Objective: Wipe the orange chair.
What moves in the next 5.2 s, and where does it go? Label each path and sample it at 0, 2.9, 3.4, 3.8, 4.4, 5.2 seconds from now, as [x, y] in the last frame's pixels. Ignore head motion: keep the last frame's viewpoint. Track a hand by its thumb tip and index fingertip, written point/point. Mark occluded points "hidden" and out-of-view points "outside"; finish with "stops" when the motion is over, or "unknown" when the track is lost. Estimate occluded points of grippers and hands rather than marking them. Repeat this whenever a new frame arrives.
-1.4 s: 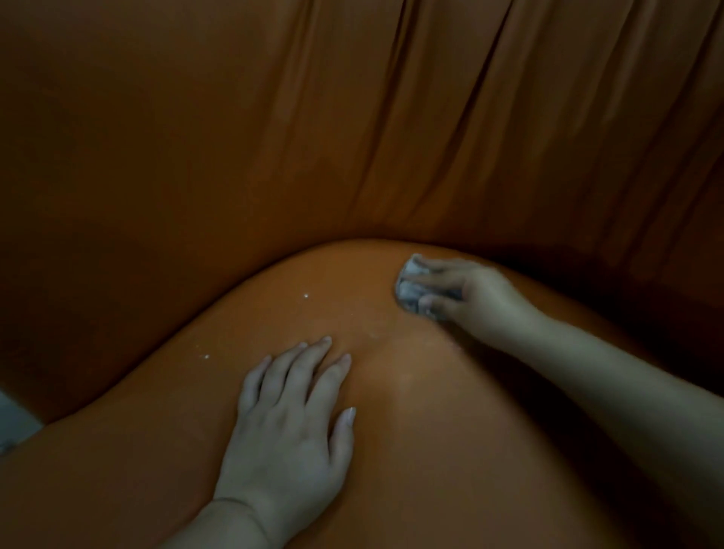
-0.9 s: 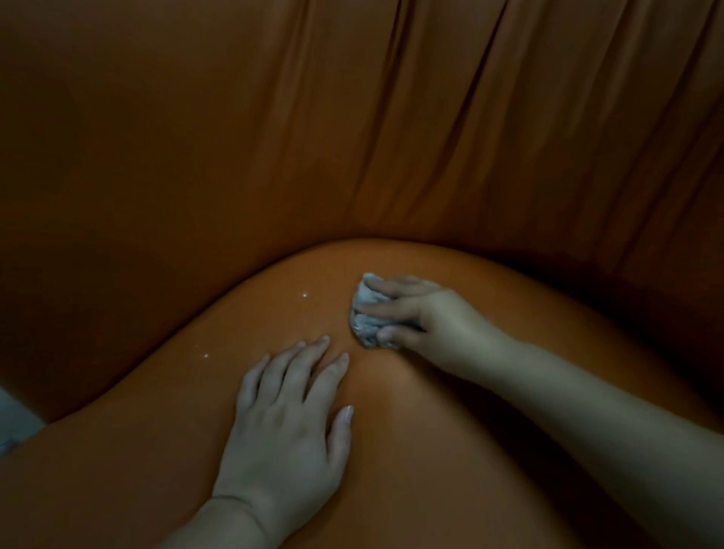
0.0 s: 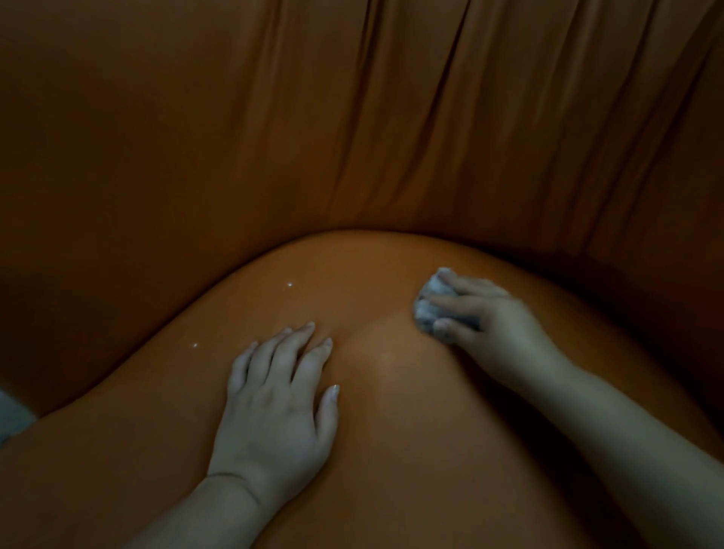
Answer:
grey-white cleaning cloth: [434, 302] [298, 301] [435, 311] [561, 312] [468, 412] [647, 391]
left hand: [331, 389]/[324, 354] [218, 409]/[204, 363] [330, 380]/[316, 324] [370, 387]/[356, 328] [389, 392]/[374, 338] [394, 397]/[379, 348]
right hand: [430, 320]/[419, 287] [302, 308]/[293, 277] [431, 327]/[424, 290] [568, 320]/[560, 297] [475, 437]/[451, 388] [661, 393]/[656, 368]

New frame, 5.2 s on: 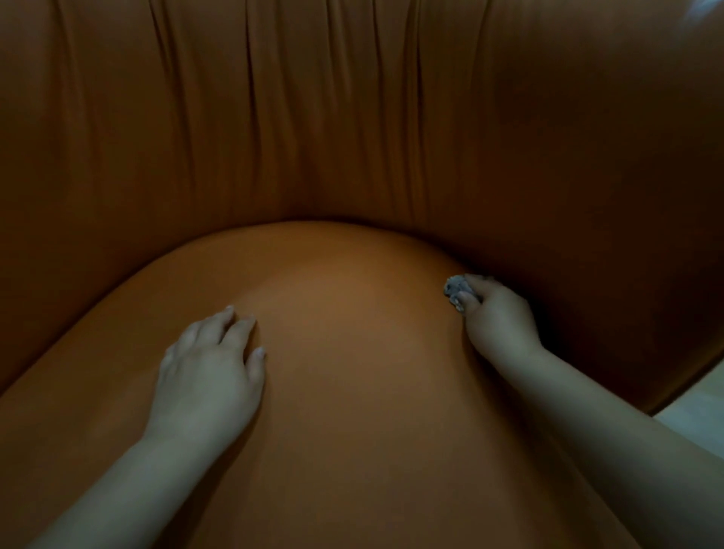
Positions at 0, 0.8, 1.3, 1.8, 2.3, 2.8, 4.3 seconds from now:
grey-white cleaning cloth: [458, 292] [316, 231] [310, 239] [229, 260] [297, 299] [179, 371] outside
left hand: [261, 348]/[248, 316] [272, 317]/[257, 274] [272, 325]/[260, 281] [265, 328]/[255, 295] [246, 322]/[250, 295] [68, 400]/[78, 358] outside
right hand: [463, 290]/[463, 274] [318, 223]/[313, 215] [308, 237]/[305, 221] [234, 269]/[217, 253] [293, 319]/[281, 291] [172, 400]/[153, 366] outside

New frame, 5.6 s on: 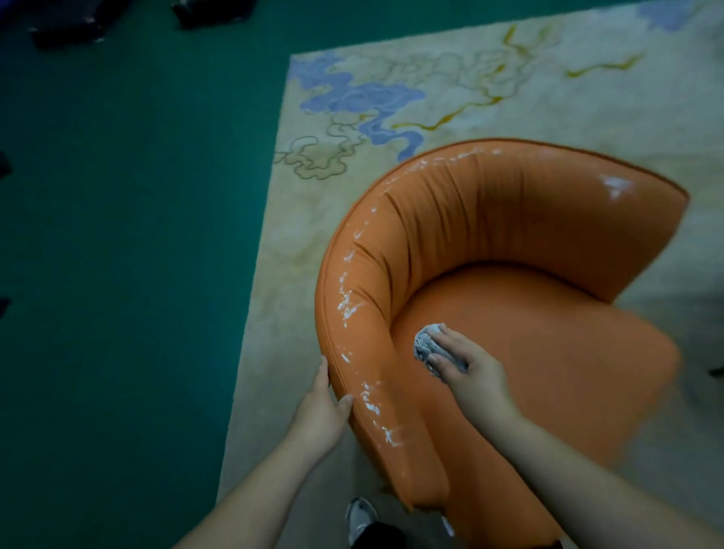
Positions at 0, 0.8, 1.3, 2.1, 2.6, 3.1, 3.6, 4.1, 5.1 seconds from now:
grey-white cleaning cloth: [432, 349] [407, 419] [399, 420] [376, 394] [366, 387] [364, 384] [370, 399] [376, 417] [349, 343]
left hand: [351, 391]/[320, 350] [349, 390]/[319, 348] [349, 392]/[319, 347] [349, 392]/[319, 350] [336, 369]/[315, 335] [326, 363]/[320, 331] [324, 352]/[318, 326] [324, 355]/[318, 326] [315, 318]/[318, 296]
right hand: [431, 359]/[428, 332] [408, 420]/[408, 391] [403, 425]/[397, 394] [364, 408]/[368, 372] [360, 406]/[357, 374] [360, 403]/[354, 372] [367, 422]/[360, 389] [368, 441]/[363, 408] [341, 361]/[339, 334]

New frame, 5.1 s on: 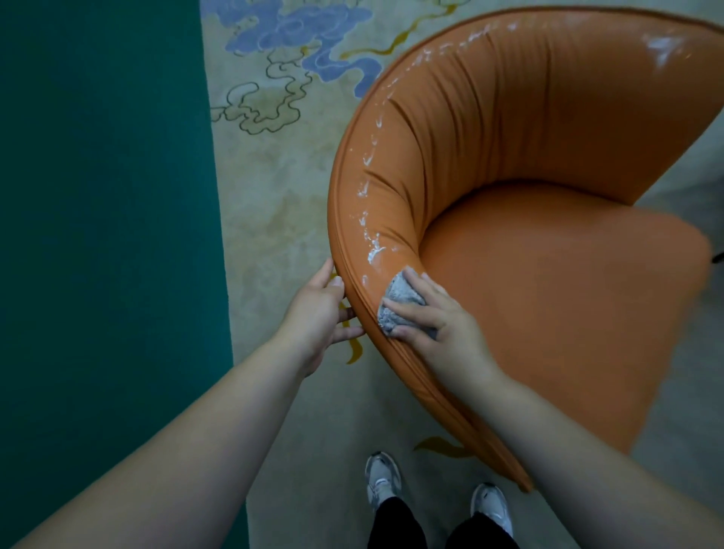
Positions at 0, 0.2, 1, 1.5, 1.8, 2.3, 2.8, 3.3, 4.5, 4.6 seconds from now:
grey-white cleaning cloth: [399, 302] [372, 252] [362, 246] [352, 199] [357, 218] [352, 179] [351, 153] [357, 125] [402, 76] [421, 65]
left hand: [344, 280]/[337, 251] [340, 272]/[341, 242] [332, 251]/[339, 222] [329, 217]/[338, 193] [327, 194]/[335, 173] [332, 170]/[341, 144] [332, 156]/[345, 134] [338, 137]/[350, 120] [388, 75]/[408, 53] [393, 74]/[411, 49]
right hand: [393, 328]/[385, 294] [366, 271]/[359, 242] [360, 269]/[345, 243] [343, 219]/[335, 193] [347, 242]/[338, 216] [342, 198]/[337, 170] [343, 170]/[339, 146] [349, 142]/[347, 120] [389, 83]/[407, 58] [409, 68]/[427, 47]

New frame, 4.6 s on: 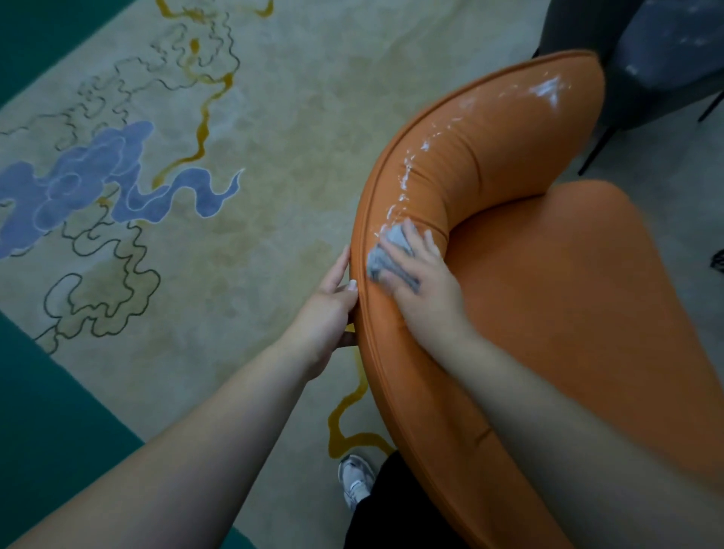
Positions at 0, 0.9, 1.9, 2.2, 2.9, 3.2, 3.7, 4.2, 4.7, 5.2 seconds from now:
grey-white cleaning cloth: [390, 256] [386, 193] [403, 163] [420, 141] [443, 166] [462, 169] [424, 173] [440, 160] [442, 161] [466, 158]
left hand: [359, 280]/[357, 238] [359, 217]/[367, 190] [379, 166]/[393, 144] [382, 157]/[397, 137] [400, 137]/[410, 123] [426, 154]/[409, 118] [419, 153]/[411, 124] [420, 153]/[412, 124] [420, 154]/[412, 125] [420, 143]/[413, 122]
right hand: [380, 267]/[379, 231] [374, 206]/[375, 175] [398, 168]/[400, 141] [415, 146]/[417, 119] [426, 177]/[439, 147] [449, 169]/[465, 157] [407, 183]/[407, 167] [431, 154]/[450, 139] [436, 158]/[441, 148] [466, 147]/[480, 143]

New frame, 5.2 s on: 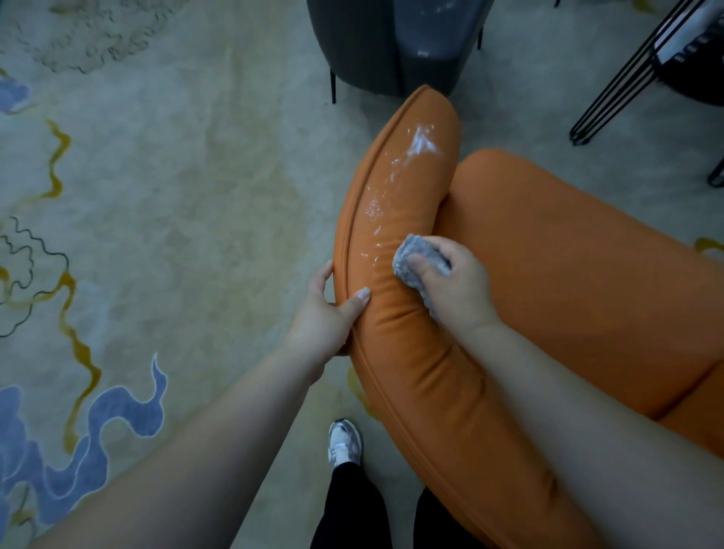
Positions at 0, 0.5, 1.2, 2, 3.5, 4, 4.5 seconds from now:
grey-white cleaning cloth: [416, 263] [386, 276] [385, 214] [373, 223] [455, 167] [433, 152] [426, 140]
left hand: [369, 285]/[335, 260] [348, 255]/[335, 236] [341, 233]/[346, 214] [346, 201]/[354, 189] [366, 151]/[366, 140] unknown
right hand: [410, 255]/[415, 239] [384, 281]/[379, 244] [377, 215]/[379, 192] [361, 233]/[366, 212] [469, 140]/[469, 139] [437, 147]/[442, 133] [428, 134]/[431, 113]

